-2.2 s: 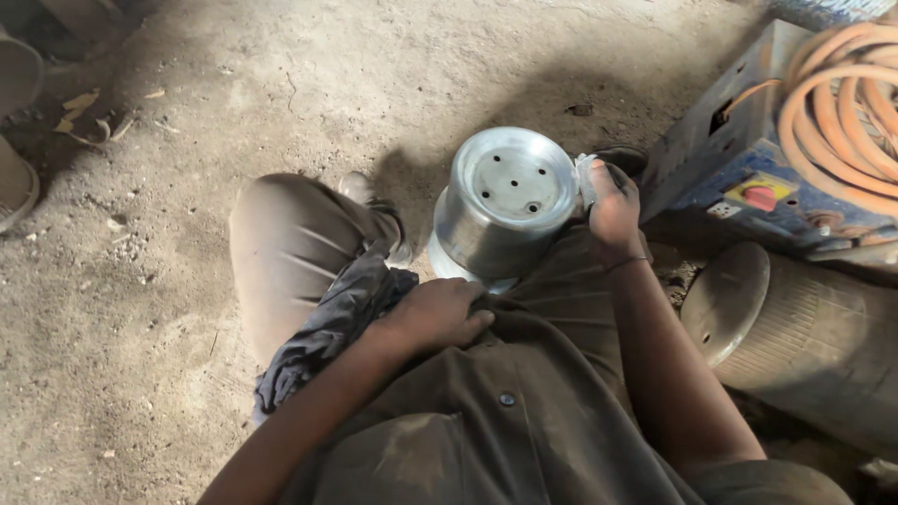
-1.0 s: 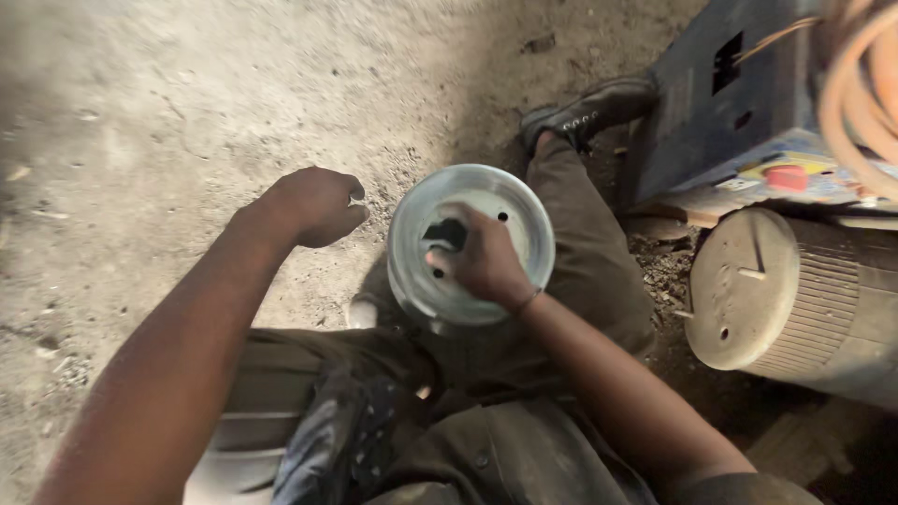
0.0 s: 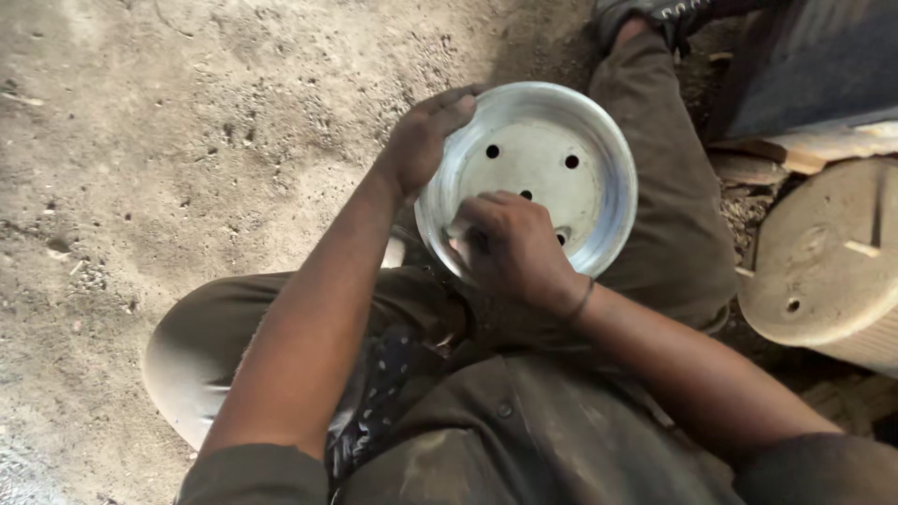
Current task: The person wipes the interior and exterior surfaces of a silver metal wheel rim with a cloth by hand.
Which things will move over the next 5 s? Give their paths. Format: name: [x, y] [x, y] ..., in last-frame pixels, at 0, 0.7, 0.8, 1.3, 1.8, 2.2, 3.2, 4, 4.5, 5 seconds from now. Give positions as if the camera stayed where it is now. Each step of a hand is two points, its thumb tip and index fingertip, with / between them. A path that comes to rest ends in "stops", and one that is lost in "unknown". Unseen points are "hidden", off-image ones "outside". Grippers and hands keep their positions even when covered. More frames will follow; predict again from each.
small dark scrubbing cloth: [466, 237] [461, 221] [459, 201] [458, 230] [453, 205] [462, 232] [457, 222] [460, 200] [488, 237] [466, 202]
left hand: [467, 105]/[488, 98] [458, 100]/[488, 98] [457, 101]/[489, 99] [453, 99]/[488, 102] [453, 100]/[487, 104] [454, 101]/[489, 108] [436, 87]/[482, 103] [437, 81]/[484, 99] [461, 98]/[481, 102] [462, 99]/[481, 104]
right hand: [455, 239]/[461, 228] [450, 226]/[462, 218] [452, 216]/[462, 210] [446, 227]/[456, 221] [448, 206]/[454, 200] [448, 220]/[459, 216] [447, 207]/[457, 204] [462, 200]/[460, 190] [470, 251]/[463, 240] [471, 231]/[462, 217]

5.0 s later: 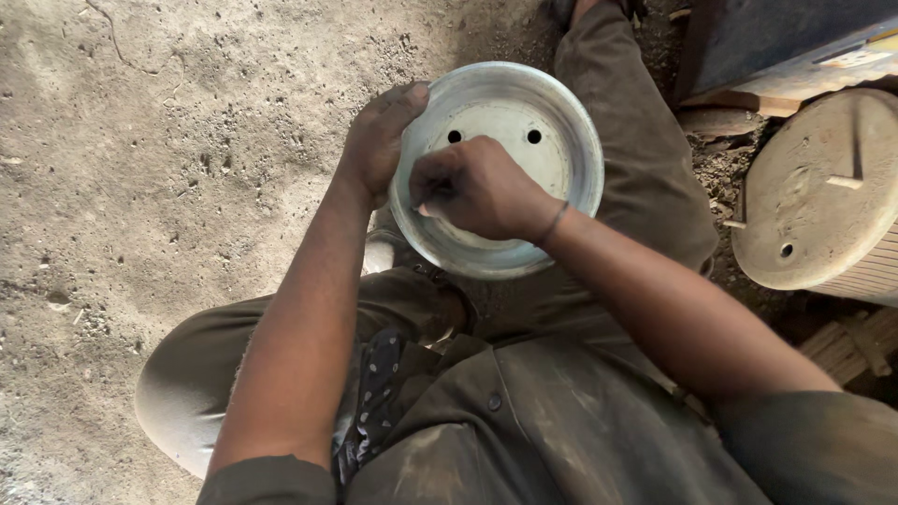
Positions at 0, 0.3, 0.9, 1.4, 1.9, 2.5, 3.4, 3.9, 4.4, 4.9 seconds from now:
small dark scrubbing cloth: [431, 191] [434, 198] [443, 208] [420, 161] [426, 194] [432, 199] [419, 157] [432, 181] [424, 186] [431, 156]
left hand: [418, 90]/[439, 93] [414, 88]/[439, 94] [416, 88]/[440, 93] [401, 86]/[437, 91] stops
right hand: [440, 219]/[430, 206] [437, 228]/[430, 213] [436, 231]/[425, 213] [422, 183]/[415, 173] [421, 202]/[413, 191] [427, 216]/[417, 201] [417, 185]/[409, 172] [425, 187]/[416, 173] [422, 207]/[414, 193] [421, 172]/[417, 159]

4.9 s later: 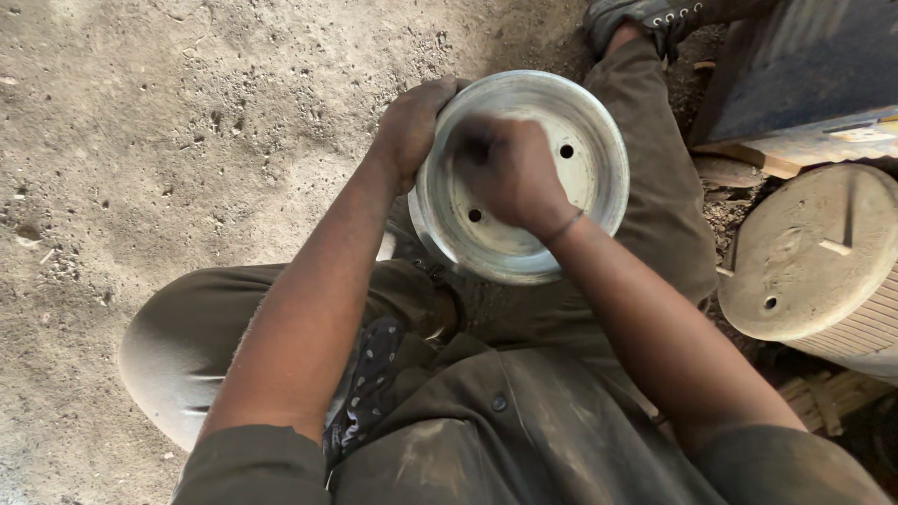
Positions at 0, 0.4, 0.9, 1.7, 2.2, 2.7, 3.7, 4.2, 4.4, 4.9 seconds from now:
small dark scrubbing cloth: [467, 149] [459, 186] [456, 139] [456, 194] [454, 153] [467, 212] [463, 186] [466, 210] [462, 185] [465, 208]
left hand: [443, 80]/[476, 90] [444, 79]/[477, 91] [442, 78]/[476, 89] [443, 80]/[476, 87] [463, 81]/[477, 93] [467, 85]/[476, 92] [466, 80]/[475, 90] stops
right hand: [455, 162]/[452, 149] [453, 189]/[443, 176] [451, 162]/[443, 150] [458, 196]/[440, 185] [451, 187]/[440, 182] [464, 225]/[451, 210] [455, 206]/[448, 193] [462, 227]/[451, 212] [454, 202]/[452, 189] [457, 225]/[450, 212]

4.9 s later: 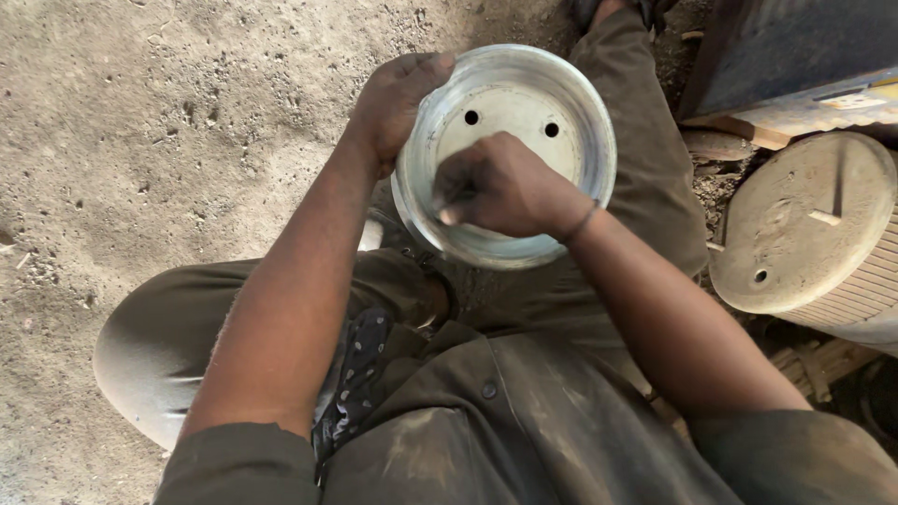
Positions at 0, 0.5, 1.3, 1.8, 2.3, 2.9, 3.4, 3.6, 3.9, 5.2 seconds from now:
small dark scrubbing cloth: [453, 196] [448, 141] [460, 111] [442, 163] [440, 136] [500, 100] [472, 169] [458, 148] [455, 191] [438, 152]
left hand: [445, 59]/[460, 76] [437, 58]/[461, 81] [423, 71]/[454, 73] [421, 67]/[453, 67] [432, 57]/[454, 80] [436, 58]/[453, 77] [442, 68]/[445, 74] [444, 71]/[446, 72] [456, 84]/[453, 57] [470, 46]/[476, 61]
right hand: [446, 214]/[438, 201] [443, 153]/[442, 143] [433, 126]/[437, 113] [425, 159]/[427, 148] [428, 164]/[424, 152] [480, 105]/[493, 94] [466, 182]/[466, 166] [449, 161]/[449, 147] [449, 205]/[448, 191] [438, 166]/[434, 153]

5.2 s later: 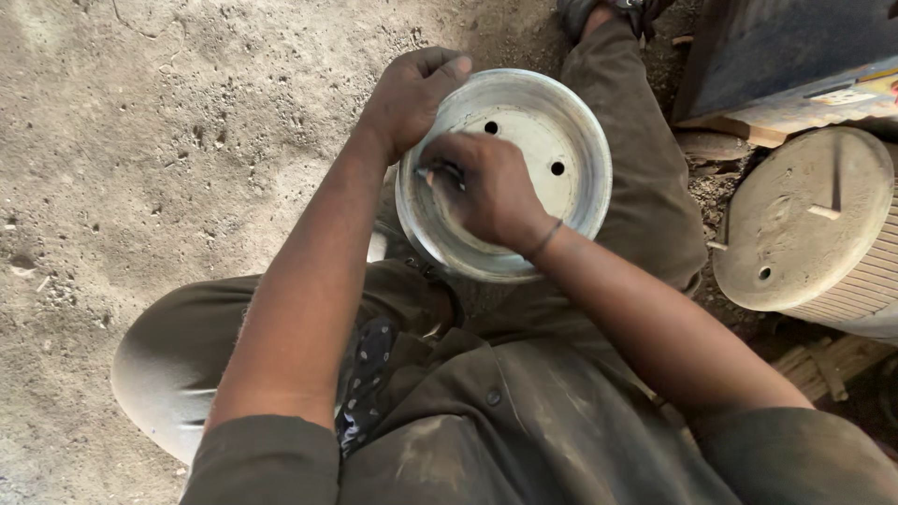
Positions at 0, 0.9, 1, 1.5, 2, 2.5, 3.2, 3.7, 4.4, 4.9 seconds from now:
small dark scrubbing cloth: [439, 171] [443, 210] [438, 179] [440, 180] [448, 223] [439, 182] [456, 231] [450, 213] [440, 201] [444, 211]
left hand: [466, 64]/[472, 78] [469, 71]/[471, 68] [469, 71]/[469, 68] [473, 74]/[473, 73] [476, 83]/[472, 76] [472, 76]/[471, 72] stops
right hand: [440, 185]/[434, 172] [436, 211]/[426, 199] [436, 195]/[429, 184] [440, 183]/[432, 170] [440, 227]/[428, 212] [432, 192]/[425, 181] [449, 238]/[439, 229] [445, 222]/[437, 210] [428, 199]/[424, 188] [430, 210]/[422, 195]

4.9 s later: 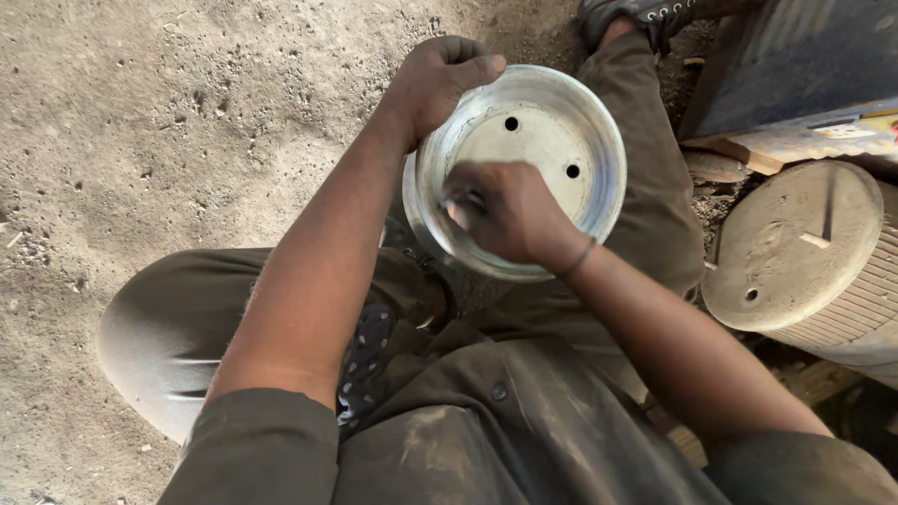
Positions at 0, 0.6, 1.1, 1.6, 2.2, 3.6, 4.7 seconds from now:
small dark scrubbing cloth: [463, 201] [464, 154] [458, 199] [458, 178] [502, 122] [465, 188] [468, 162]
right hand: [449, 198]/[443, 181] [457, 160]/[453, 147] [451, 197]/[445, 186] [450, 184]/[447, 176] [488, 131]/[490, 116] [453, 174]/[458, 171] [455, 167]/[462, 162]

